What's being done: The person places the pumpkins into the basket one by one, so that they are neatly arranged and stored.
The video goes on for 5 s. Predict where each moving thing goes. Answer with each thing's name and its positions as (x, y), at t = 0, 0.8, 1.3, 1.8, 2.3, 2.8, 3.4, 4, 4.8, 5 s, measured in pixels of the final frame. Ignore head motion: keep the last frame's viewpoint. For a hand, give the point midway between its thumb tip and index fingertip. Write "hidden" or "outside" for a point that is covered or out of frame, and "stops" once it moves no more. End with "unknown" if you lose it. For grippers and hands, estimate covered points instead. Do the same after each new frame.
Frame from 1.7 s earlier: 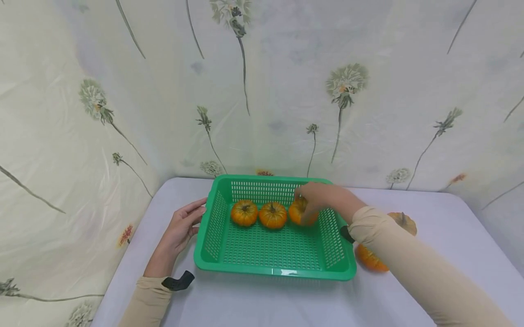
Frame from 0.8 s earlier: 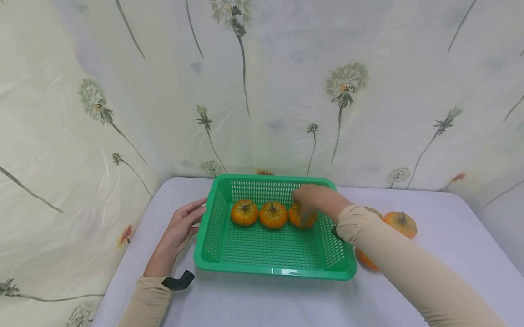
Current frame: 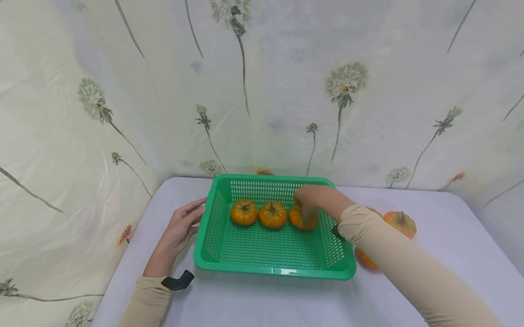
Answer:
right hand: (310, 213) (309, 205) (318, 195) (339, 186) (361, 185) (384, 196) (399, 216) (402, 220) stops

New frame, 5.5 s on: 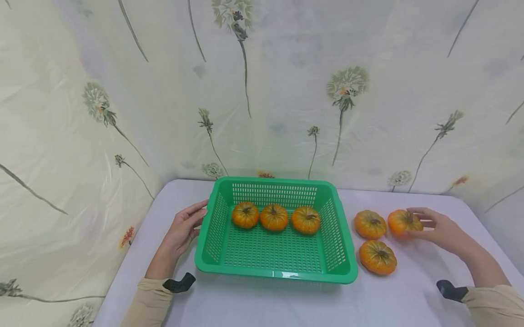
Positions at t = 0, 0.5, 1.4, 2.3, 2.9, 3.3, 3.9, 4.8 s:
small orange pumpkin: (404, 224) (403, 216) (373, 207) (342, 211) (322, 216) (307, 220) (291, 225) (264, 233)
right hand: (409, 219) (405, 211) (378, 203) (347, 208) (327, 213) (313, 217) (297, 223) (270, 231)

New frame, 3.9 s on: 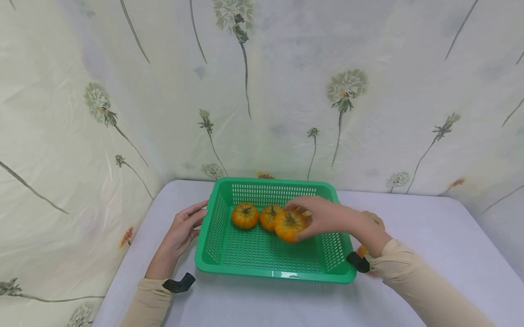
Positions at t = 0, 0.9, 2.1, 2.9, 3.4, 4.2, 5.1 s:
small orange pumpkin: (291, 225) (263, 233) (244, 247) stops
right hand: (297, 223) (269, 232) (253, 245) (253, 242) (260, 233) (280, 222) (314, 211)

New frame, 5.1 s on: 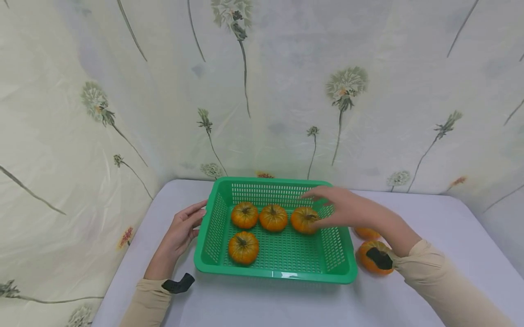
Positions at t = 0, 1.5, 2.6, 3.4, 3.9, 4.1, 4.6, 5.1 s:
small orange pumpkin: (368, 231) (369, 224) (369, 222) (368, 211) (361, 206) (357, 204) (344, 204) (324, 211)
right hand: (314, 211) (370, 221) (371, 218) (373, 208) (366, 203) (363, 201) (348, 202) (329, 209)

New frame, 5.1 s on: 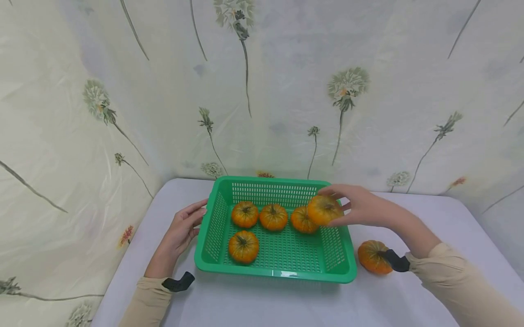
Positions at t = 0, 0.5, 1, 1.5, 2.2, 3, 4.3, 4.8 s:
small orange pumpkin: (324, 211) (310, 218) (297, 225) (285, 230) (277, 241) (275, 246) stops
right hand: (330, 208) (314, 216) (303, 223) (292, 229) (285, 239) (282, 242) (309, 214) (330, 212)

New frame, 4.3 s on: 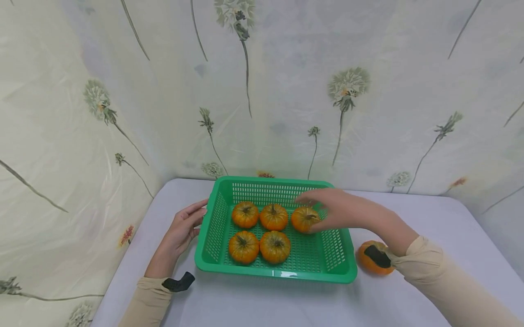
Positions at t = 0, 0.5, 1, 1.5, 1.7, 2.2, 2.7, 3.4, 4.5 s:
small orange pumpkin: (375, 258) (375, 258) (375, 258) (375, 258) (375, 258) (375, 258) (377, 257) (377, 257) (375, 233)
right hand: (310, 214) (331, 213) (347, 212) (362, 222) (366, 227) (375, 240) (377, 248) (377, 249) (376, 227)

